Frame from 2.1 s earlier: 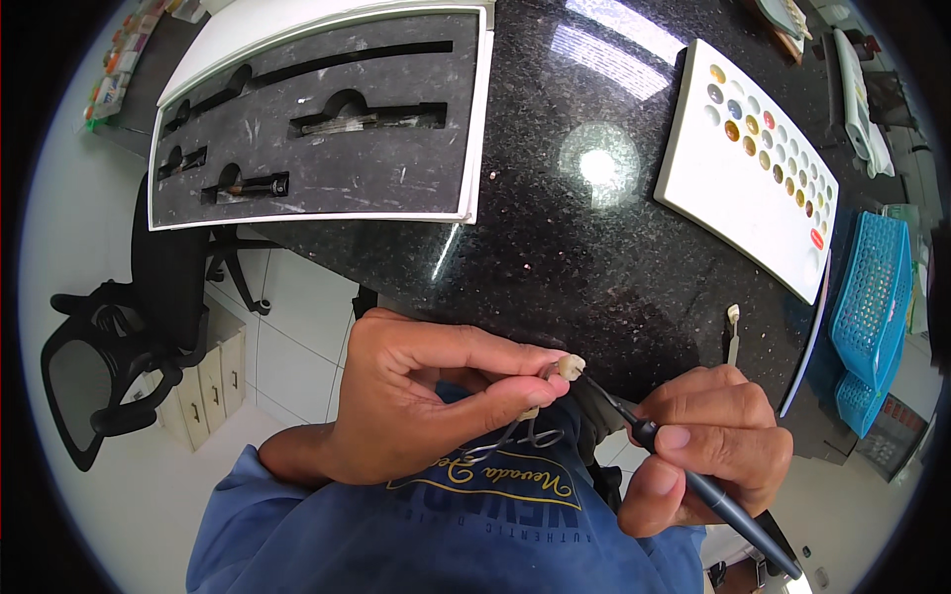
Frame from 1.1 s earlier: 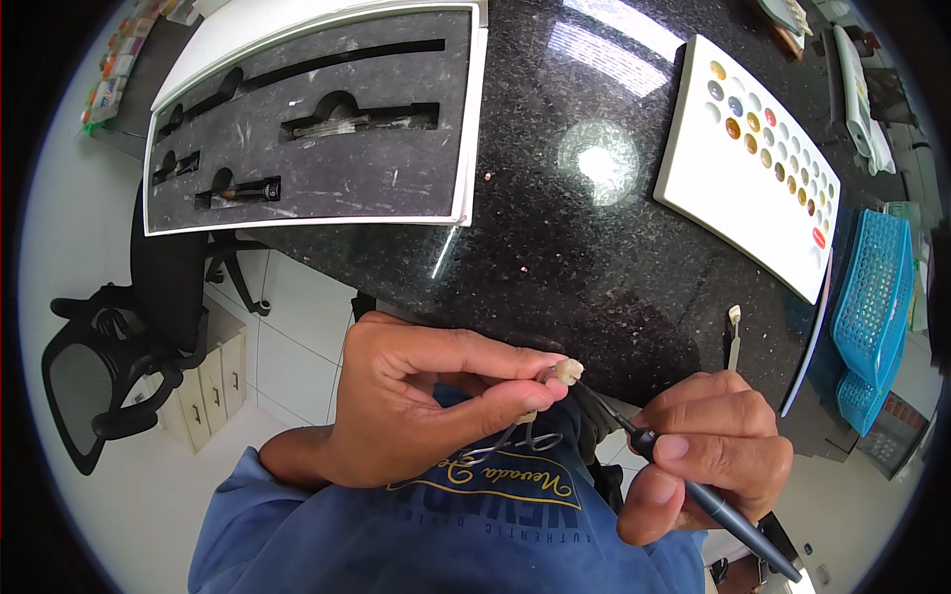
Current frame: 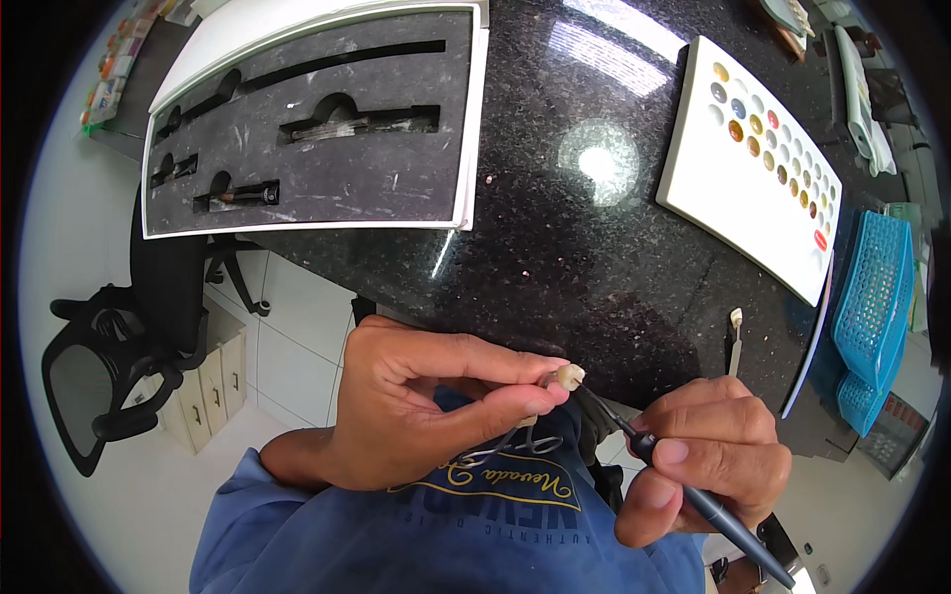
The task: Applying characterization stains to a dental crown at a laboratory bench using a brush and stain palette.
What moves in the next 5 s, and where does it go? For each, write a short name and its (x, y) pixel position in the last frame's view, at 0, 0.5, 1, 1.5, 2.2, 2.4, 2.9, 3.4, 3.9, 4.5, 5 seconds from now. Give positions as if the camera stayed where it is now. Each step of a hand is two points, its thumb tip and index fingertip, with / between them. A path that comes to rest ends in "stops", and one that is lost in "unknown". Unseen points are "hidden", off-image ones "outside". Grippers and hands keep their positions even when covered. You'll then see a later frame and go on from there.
dental crown clamped in metal forceps: (569, 377) (566, 377) (566, 377) (565, 379) (561, 378) (562, 378) (561, 374) (562, 427) (632, 397) (663, 422) (667, 421)
dark-handled fine stain brush: (695, 496) (690, 500) (694, 495) (693, 501) (688, 501) (690, 507) (697, 498) (749, 423) (705, 547) (655, 484) (655, 485)
tooth shade guide tab: (736, 340) (736, 340) (736, 340) (736, 340) (736, 340) (736, 340) (736, 340) (719, 331) (692, 396) (669, 440) (667, 437)
left hand: (540, 398)/(549, 372) (537, 397)/(547, 374) (540, 398)/(545, 372) (540, 397)/(546, 372) (538, 394)/(543, 372) (533, 394)/(542, 372) (537, 388)/(547, 368) (548, 417)/(558, 407) (618, 409)/(626, 399) (655, 431)/(661, 421) (661, 428)/(665, 420)
right hand: (630, 475)/(677, 450) (629, 474)/(670, 452) (637, 468)/(674, 445) (631, 475)/(667, 454) (628, 471)/(658, 450) (624, 473)/(657, 460) (635, 466)/(676, 457) (726, 371)/(754, 357) (736, 520)/(732, 507) (661, 448)/(655, 448) (659, 446)/(658, 446)

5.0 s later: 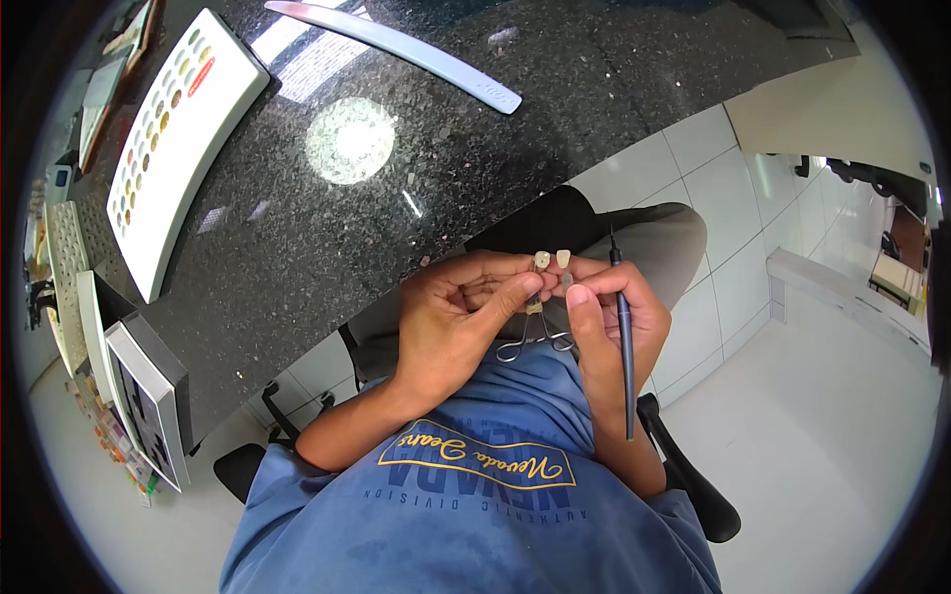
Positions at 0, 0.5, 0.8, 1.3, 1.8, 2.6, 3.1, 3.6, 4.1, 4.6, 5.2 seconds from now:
dental crown clamped in metal forceps: (541, 261) (558, 250) (563, 260) (572, 261) (513, 350) (268, 425) (300, 468) (279, 464) (267, 463) (261, 463) (279, 406)
dark-handled fine stain brush: (624, 330) (654, 299) (658, 304) (666, 305) (724, 394) hidden outside outside outside outside hidden
tooth shade guide tab: (565, 273) (589, 256) (592, 264) (600, 267) (559, 315) (279, 225) stops
left hand: (535, 279)/(544, 260) (552, 268)/(563, 258) (556, 280)/(567, 278) (564, 282)/(575, 281) (487, 376)/(496, 350) (274, 422)/(269, 406) (287, 444)/(299, 439) (275, 459)/(296, 438) (258, 458)/(291, 437) (250, 452)/(287, 439) (283, 416)/(269, 397)
right hand: (572, 290)/(576, 289) (603, 265)/(599, 265) (606, 273)/(601, 269) (615, 276)/(608, 275) (605, 317)/(632, 304) unknown

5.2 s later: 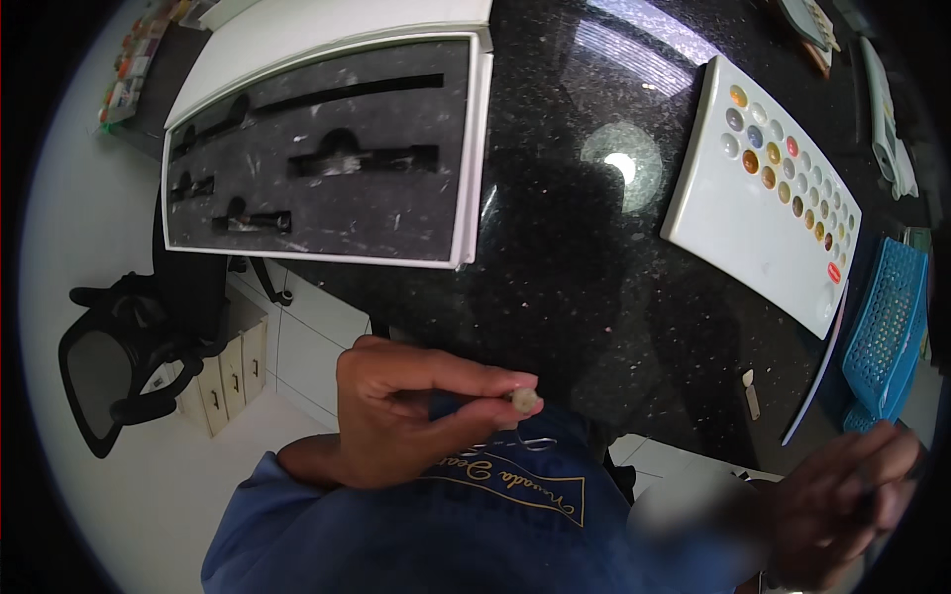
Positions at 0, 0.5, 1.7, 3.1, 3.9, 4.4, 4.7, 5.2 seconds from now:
dental crown clamped in metal forceps: (525, 399) (526, 389) (531, 392) (525, 392) (576, 442) (659, 396) (674, 422) (676, 439)
dark-handled fine stain brush: (862, 505) (641, 529) (632, 523) (631, 523) (756, 463) (696, 543) (655, 483) (662, 496)
tooth shade guide tab: (750, 394) (750, 394) (750, 394) (750, 394) (739, 391) (745, 522) (679, 438) (677, 455)
left hand: (514, 408)/(516, 379) (504, 404)/(510, 380) (508, 405)/(510, 381) (506, 403)/(508, 380) (562, 444)/(578, 429) (650, 408)/(655, 395) (664, 430)/(667, 420) (668, 444)/(672, 436)

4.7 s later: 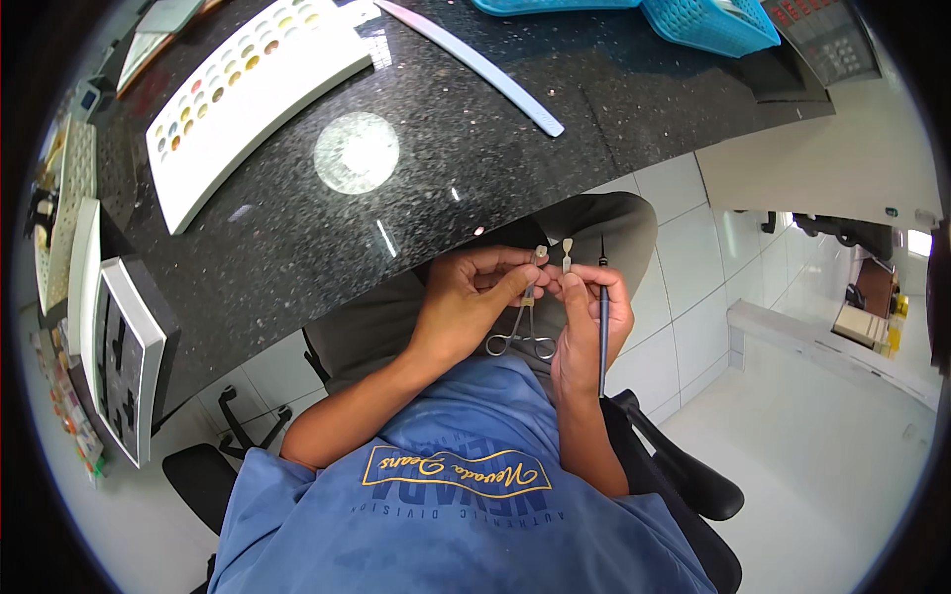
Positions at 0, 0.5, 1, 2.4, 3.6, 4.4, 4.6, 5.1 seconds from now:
dental crown clamped in metal forceps: (541, 252) (563, 263) (562, 267) (550, 288) (533, 284) (537, 284) (535, 284) (523, 292)
dark-handled fine stain brush: (603, 316) (620, 319) (624, 318) (635, 332) (626, 321) (627, 323) (624, 322) (613, 322)
tooth shade guide tab: (566, 258) (582, 273) (584, 276) (574, 298) (567, 292) (565, 295) (563, 294) (550, 293)
left hand: (533, 270)/(539, 258) (554, 275)/(562, 264) (551, 279)/(559, 271) (526, 305)/(561, 315) (510, 307)/(547, 311) (512, 305)/(554, 313) (512, 305)/(554, 313) (510, 308)/(519, 297)
right hand: (570, 276)/(577, 269) (585, 291)/(596, 288) (587, 295)/(599, 288) (583, 315)/(596, 309) (577, 309)/(586, 300) (577, 314)/(591, 304) (575, 312)/(586, 304) (559, 309)/(573, 301)

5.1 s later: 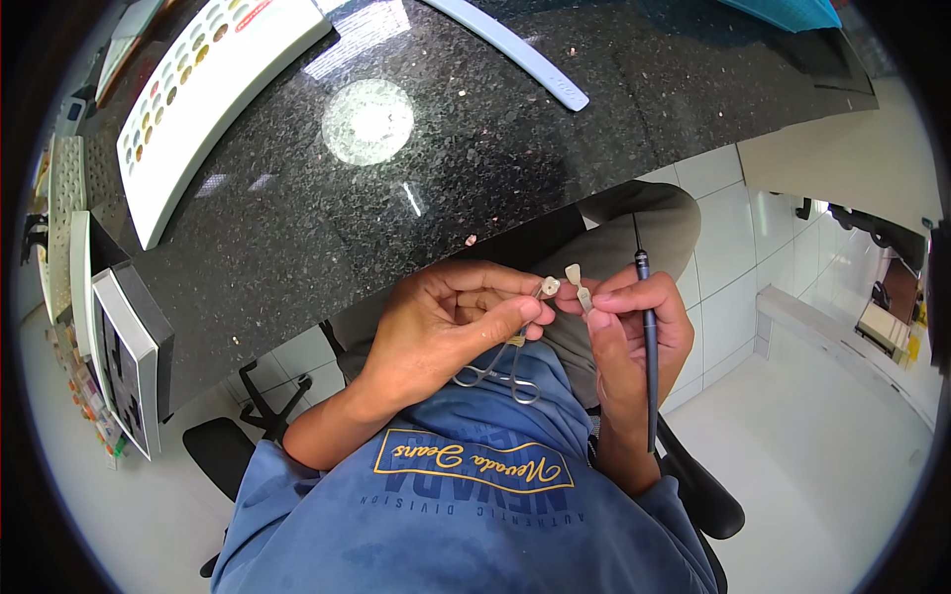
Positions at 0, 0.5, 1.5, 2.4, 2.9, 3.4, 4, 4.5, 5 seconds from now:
dental crown clamped in metal forceps: (550, 287) (520, 265) (526, 269) (600, 266) (573, 322) (391, 400) (257, 431) (260, 439) (254, 440)
dark-handled fine stain brush: (649, 330) (610, 317) (610, 331) (669, 336) (748, 384) (350, 167) hidden hidden hidden
tooth shade guide tab: (581, 291) (552, 266) (551, 284) (620, 283) (683, 287) (300, 172) stops
left hand: (534, 306)/(545, 292) (515, 282)/(521, 268) (521, 283)/(525, 271) (592, 281)/(597, 266) (557, 336)/(567, 316) (385, 406)/(387, 381) (262, 421)/(264, 400) (257, 427)/(277, 408) (248, 428)/(276, 411)
right hand: (590, 309)/(606, 301) (564, 285)/(571, 276) (560, 307)/(570, 296) (621, 306)/(639, 301) (683, 316)/(711, 307) (267, 162)/(321, 62) (149, 25)/(173, 16) (158, 27)/(189, 19) (161, 44)/(187, 36)

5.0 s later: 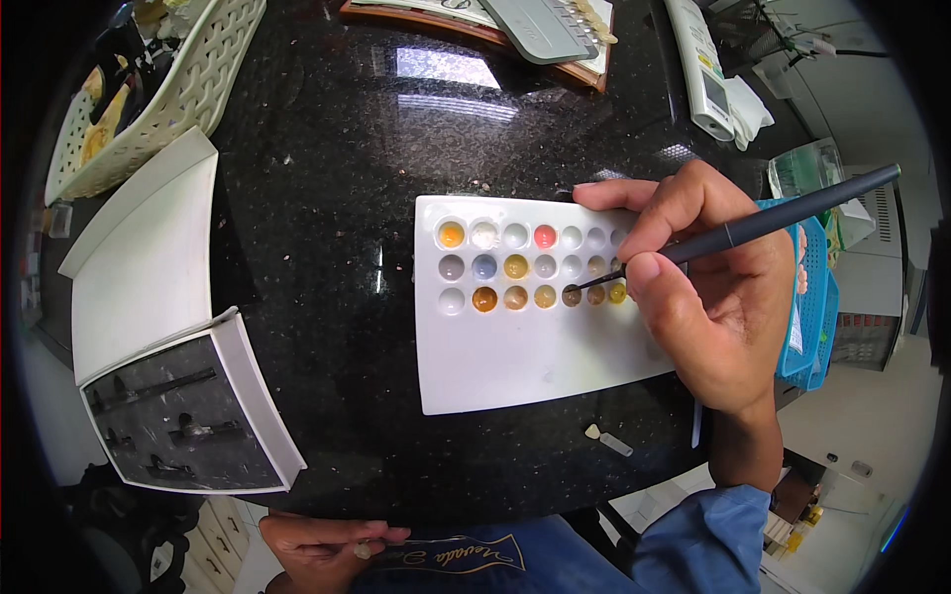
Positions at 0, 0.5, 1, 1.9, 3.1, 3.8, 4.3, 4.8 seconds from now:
dental crown clamped in metal forceps: (363, 551) (362, 551) (367, 544) (407, 510) stops
dark-handled fine stain brush: (736, 232) (733, 233) (730, 229) outside (513, 593) stops
left hand: (376, 547)/(380, 525) (370, 528)/(369, 528) (378, 532)/(374, 520) (397, 525)/(394, 503) stops
right hand: (648, 270)/(637, 265) (644, 274)/(633, 266) (645, 265)/(639, 267) outside/(557, 580) (465, 568)/(482, 569) (459, 579)/(479, 574) (450, 581)/(477, 574) (454, 573)/(477, 570)

